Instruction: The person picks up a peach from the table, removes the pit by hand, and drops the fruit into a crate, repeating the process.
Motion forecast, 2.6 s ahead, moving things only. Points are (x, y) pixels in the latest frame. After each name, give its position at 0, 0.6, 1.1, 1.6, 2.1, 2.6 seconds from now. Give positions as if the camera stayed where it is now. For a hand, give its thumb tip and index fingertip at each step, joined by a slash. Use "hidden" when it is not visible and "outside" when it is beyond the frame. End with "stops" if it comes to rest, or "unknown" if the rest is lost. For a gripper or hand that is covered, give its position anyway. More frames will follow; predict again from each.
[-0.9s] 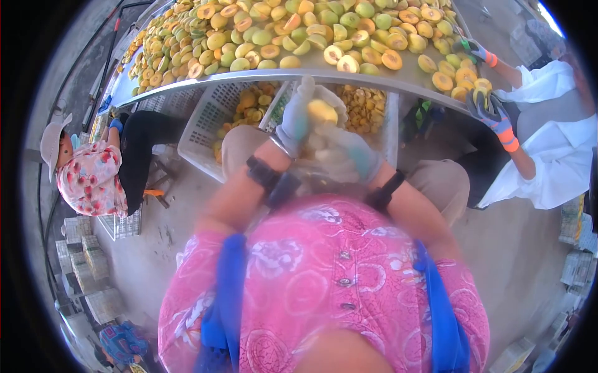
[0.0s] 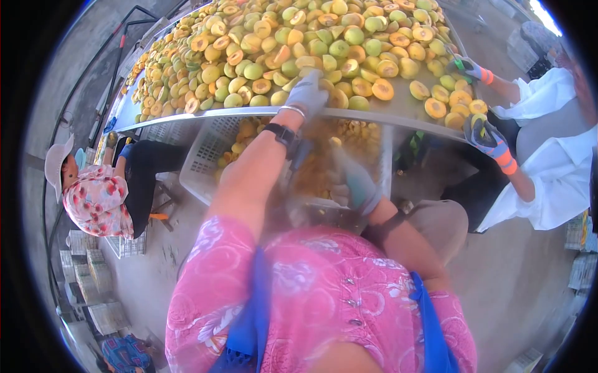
yellow peach half: hidden (329, 116) (338, 127) (341, 132) (341, 135) (338, 144)
small metal pitting tool: (336, 146) (344, 141) (349, 137) (348, 138) (345, 142) hidden
left hand: (326, 91)/(319, 77) (328, 112)/(336, 106) (332, 120)/(341, 112) (335, 123)/(347, 120) (331, 110)/(354, 125) (333, 112)/(348, 142)
right hand: (340, 143)/(336, 168) (351, 145)/(337, 164) (351, 145)/(344, 155) (348, 145)/(338, 153) (345, 147)/(334, 151) (340, 155)/(333, 168)

